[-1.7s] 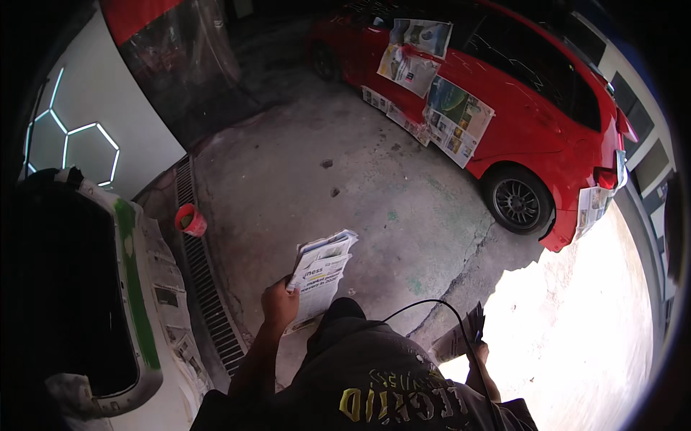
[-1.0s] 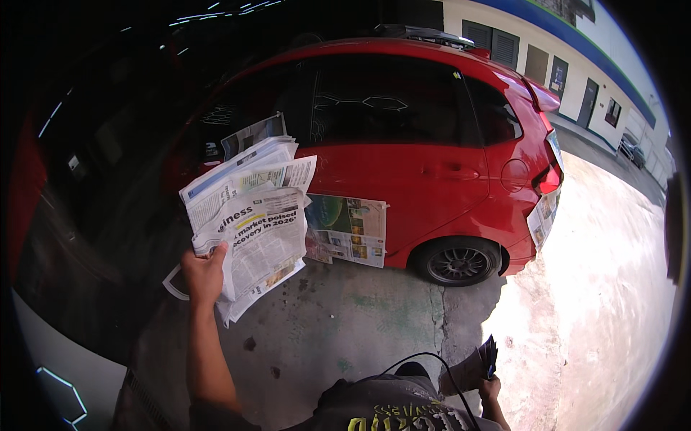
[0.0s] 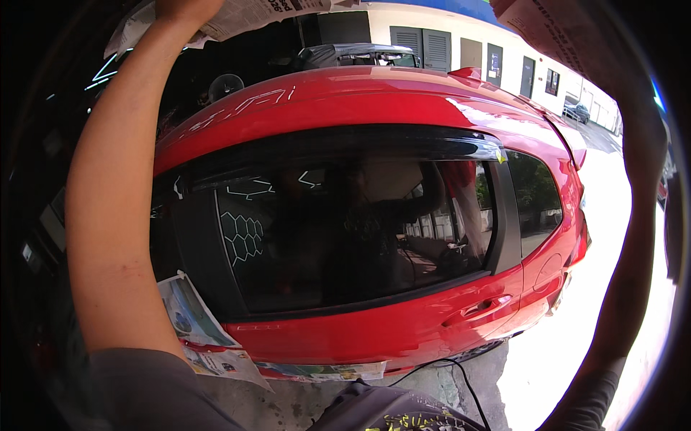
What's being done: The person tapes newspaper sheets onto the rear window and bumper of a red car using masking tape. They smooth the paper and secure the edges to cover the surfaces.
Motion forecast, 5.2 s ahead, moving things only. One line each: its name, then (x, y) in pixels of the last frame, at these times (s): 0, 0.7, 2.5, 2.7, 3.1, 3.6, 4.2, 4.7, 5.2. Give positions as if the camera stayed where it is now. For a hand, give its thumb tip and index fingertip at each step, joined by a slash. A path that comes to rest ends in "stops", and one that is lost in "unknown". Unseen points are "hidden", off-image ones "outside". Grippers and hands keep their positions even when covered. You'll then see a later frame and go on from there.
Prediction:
thick stack of newspapers with business page: (238, 16) (305, 87) (283, 104) stops
smaller bundle of folded newspapers: (556, 32) (399, 77) (368, 93) stops
roll of masking tape: hidden hidden (352, 19) (152, 63) hidden hidden hidden hidden hidden
large newspaper sheet with orange ad and group photo: hidden hidden (97, 128) (71, 180) (155, 173) (156, 204) (120, 305) (159, 302) (193, 296)
left hand: outside (296, 84)/(289, 78) unknown
right hand: (619, 81)/(628, 69) (453, 86)/(430, 74) (331, 75)/(308, 43) (150, 187)/(114, 80) (163, 126)/(162, 130) (168, 198)/(155, 214) (107, 235)/(107, 241) (127, 191)/(130, 193) (189, 214)/(177, 200)

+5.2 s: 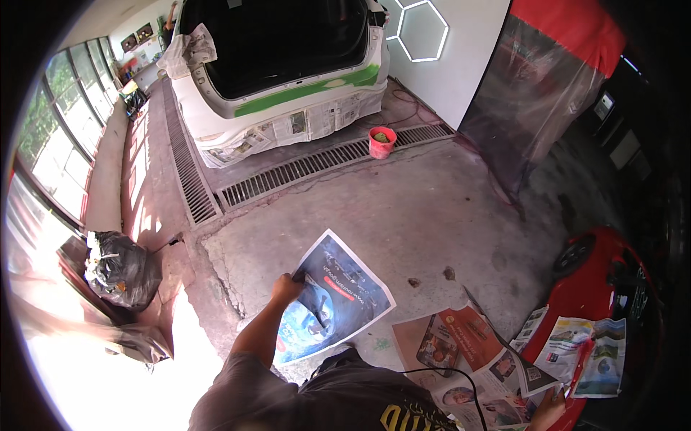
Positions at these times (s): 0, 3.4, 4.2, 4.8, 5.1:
large newspaper sheet with orange ad and group photo: (470, 361) hidden outside outside outside

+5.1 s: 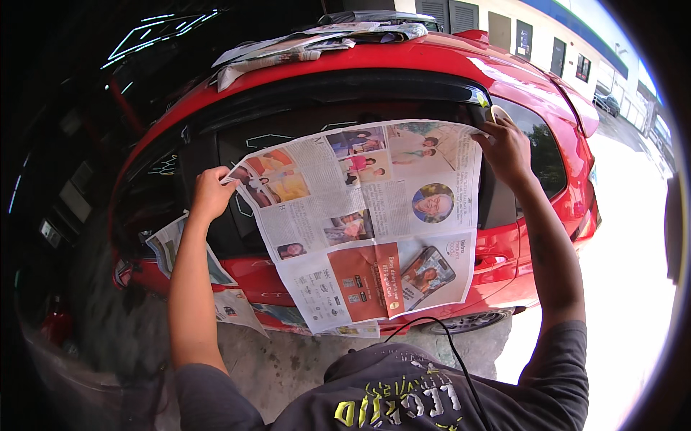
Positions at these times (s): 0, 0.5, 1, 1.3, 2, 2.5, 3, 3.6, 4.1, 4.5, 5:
roll of masking tape: (501, 119) (429, 70) (499, 174) (497, 158) (499, 133) (501, 135) (509, 131) (520, 137) (518, 147) (518, 151) (524, 164)
large newspaper sheet with orange ad and group photo: (365, 221) (372, 214) (360, 187) (381, 236) (377, 227) (377, 230) (376, 226) (376, 227) (380, 225) (381, 229) (373, 225)
left hand: (236, 184)/(232, 180) (348, 145)/(344, 78) (273, 82)/(279, 73) (262, 160)/(264, 154) (235, 175)/(244, 165) (232, 178)/(242, 169) (232, 175)/(235, 166) (229, 178)/(237, 170) (266, 194)/(256, 160) (391, 188)/(378, 146) (378, 177)/(373, 141)
right hand: (475, 136)/(481, 129) (417, 102)/(413, 91) (487, 196)/(488, 181) (497, 177)/(495, 165) (485, 158)/(477, 147) (489, 162)/(482, 153) (499, 156)/(492, 145) (504, 160)/(493, 145) (488, 184)/(493, 142) (479, 183)/(492, 141) (483, 190)/(496, 147)

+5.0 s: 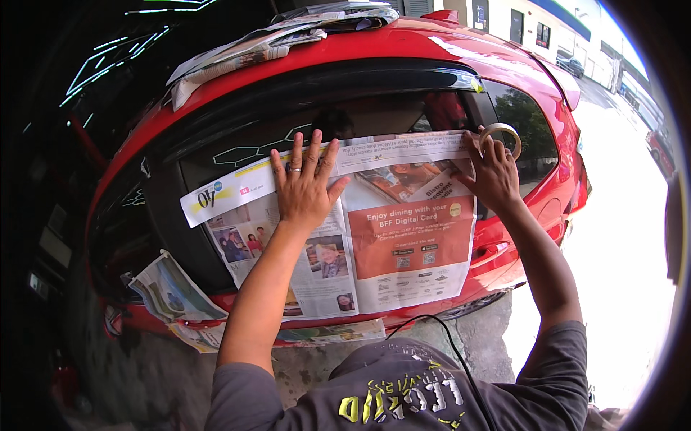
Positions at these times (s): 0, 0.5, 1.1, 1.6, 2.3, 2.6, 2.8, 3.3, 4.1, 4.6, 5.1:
roll of masking tape: (500, 143) (508, 145) (394, 144) (508, 150) (495, 142) hidden hidden hidden (592, 259) outside outside
large newspaper sheet with orange ad and group photo: (348, 228) (356, 226) (363, 226) (358, 223) (342, 238) (361, 243) (368, 234) (296, 385) (348, 400) outside outside
left hand: (346, 177)/(336, 141) (331, 175)/(339, 142) (332, 173)/(344, 140) (302, 188)/(298, 148) (213, 197)/(190, 161) (190, 204)/(177, 177) (180, 239)/(167, 218) (207, 405)/(200, 390) (202, 407)/(192, 389) outside outside
right hand: (459, 175)/(468, 130) (469, 171)/(468, 133) (342, 175)/(348, 134) (451, 156)/(471, 123) (459, 147)/(461, 133) (489, 138)/(508, 121) (500, 95)/(527, 64) unknown

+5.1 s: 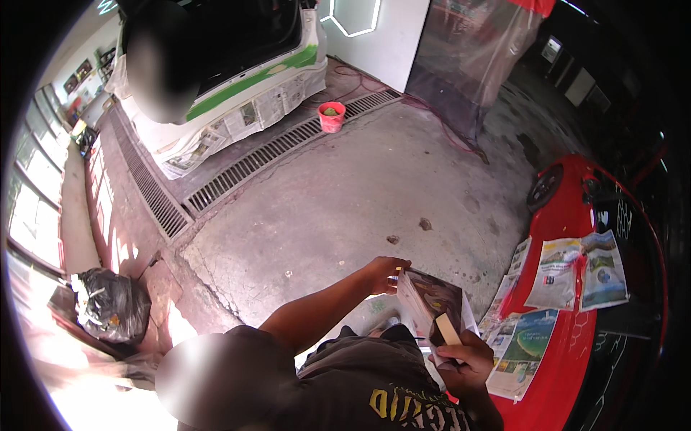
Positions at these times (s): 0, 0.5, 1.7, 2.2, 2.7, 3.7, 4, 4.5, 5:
roll of masking tape: (448, 334) (386, 237) hidden (492, 353) (506, 402) hidden hidden outside hidden
large newspaper sheet with orange ad and group photo: (432, 307) (392, 222) (401, 210) (473, 263) (545, 362) outside outside outside (568, 411)
left hand: (409, 257)/(407, 268) (362, 201)/(348, 184) (401, 159)/(403, 150) (515, 222)/(519, 219) (576, 367)/(582, 368) outside outside outside (605, 375)/(605, 389)
right hand: (430, 357)/(441, 351) (386, 268)/(385, 250) (449, 264)/(453, 258) (480, 341)/(482, 346) (506, 401)/(503, 399) outside outside unknown

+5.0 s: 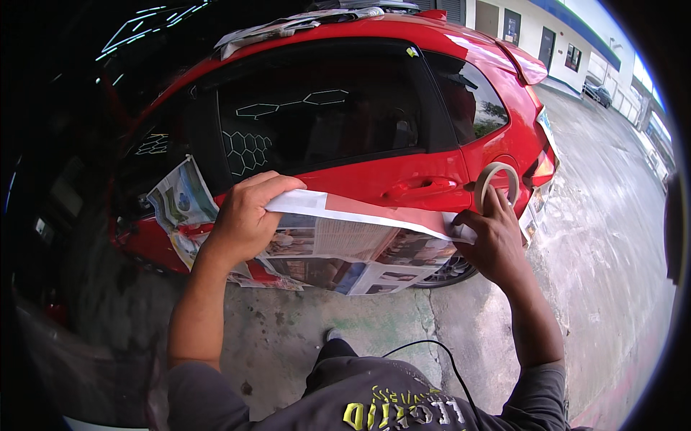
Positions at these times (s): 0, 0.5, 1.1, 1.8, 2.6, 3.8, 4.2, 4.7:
roll of masking tape: (497, 189) (463, 177) (488, 119) (502, 123) (499, 132) (422, 149) (518, 167) (525, 154)
large newspaper sheet with orange ad and group photo: (351, 242) (307, 256) (331, 231) (330, 235) (338, 232) (339, 220) (342, 222) (346, 235)
left hand: (279, 202)/(297, 187) (222, 181)/(223, 179) (202, 156)/(204, 148) (180, 167)/(189, 158) (323, 185)/(283, 129) (344, 169)/(323, 123) (323, 186)/(303, 141) (230, 192)/(207, 156)
right hand: (460, 246)/(466, 218) (476, 228)/(478, 213) (480, 140)/(487, 131) (481, 143)/(478, 133) (457, 152)/(466, 123) (361, 158)/(364, 120) (465, 148)/(481, 122) (473, 141)/(480, 133)

